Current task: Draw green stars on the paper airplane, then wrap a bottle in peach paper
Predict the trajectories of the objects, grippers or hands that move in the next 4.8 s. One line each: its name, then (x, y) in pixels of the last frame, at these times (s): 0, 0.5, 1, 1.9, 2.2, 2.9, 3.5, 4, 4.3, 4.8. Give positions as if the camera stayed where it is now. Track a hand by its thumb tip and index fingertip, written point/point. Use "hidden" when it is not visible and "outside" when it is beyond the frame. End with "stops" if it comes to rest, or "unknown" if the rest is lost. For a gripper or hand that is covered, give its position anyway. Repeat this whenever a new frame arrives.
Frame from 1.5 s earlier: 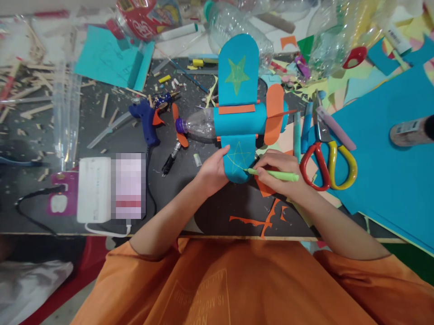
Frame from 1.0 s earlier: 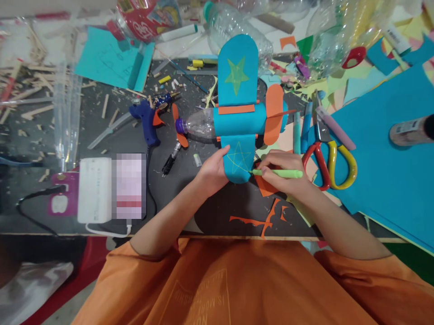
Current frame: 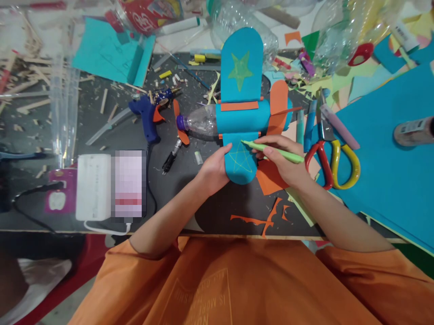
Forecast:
right hand: (261, 147)/(254, 146) (255, 152)/(248, 153) (260, 149)/(252, 149) (257, 153)/(250, 155) (260, 150)/(252, 149) (261, 150)/(253, 149) (261, 151)/(254, 152) (260, 151)/(252, 154) stops

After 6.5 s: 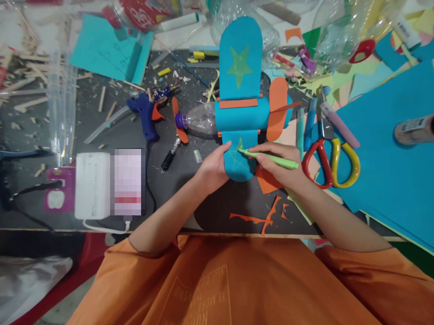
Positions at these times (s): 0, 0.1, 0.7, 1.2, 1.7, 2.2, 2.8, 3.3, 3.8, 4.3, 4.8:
right hand: (254, 156)/(247, 156) (256, 154)/(249, 154) (254, 156)/(253, 157) (260, 152)/(258, 156) (250, 159)/(250, 158) (249, 162)/(248, 164) (250, 159)/(249, 161) stops

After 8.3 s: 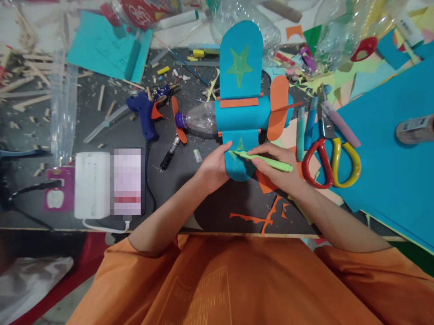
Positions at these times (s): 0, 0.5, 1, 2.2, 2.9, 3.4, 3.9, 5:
light green marker: (263, 161) (258, 160) (268, 161) (272, 157) (272, 159) (288, 157) (280, 170) (279, 169)
right hand: (250, 159)/(244, 160) (246, 162)/(241, 159) (253, 158)/(249, 161) (260, 154)/(248, 154) (258, 154)/(252, 156) (268, 152)/(259, 148) (254, 161)/(254, 165) (254, 159)/(254, 164)

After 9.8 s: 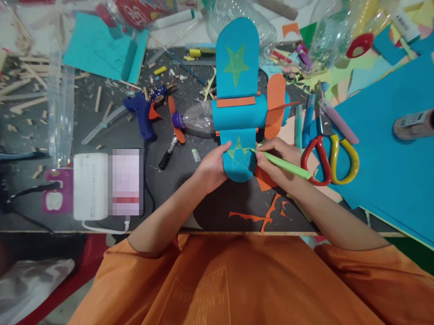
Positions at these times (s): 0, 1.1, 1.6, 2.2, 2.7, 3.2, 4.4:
light green marker: (282, 163) (281, 164) (276, 165) (276, 167) (283, 164) (272, 165) (264, 172)
right hand: (255, 153)/(258, 159) (254, 154)/(256, 159) (252, 157)/(252, 160) (251, 159)/(252, 164) (257, 152)/(258, 159) (249, 160)/(247, 160) (242, 169)/(242, 172)

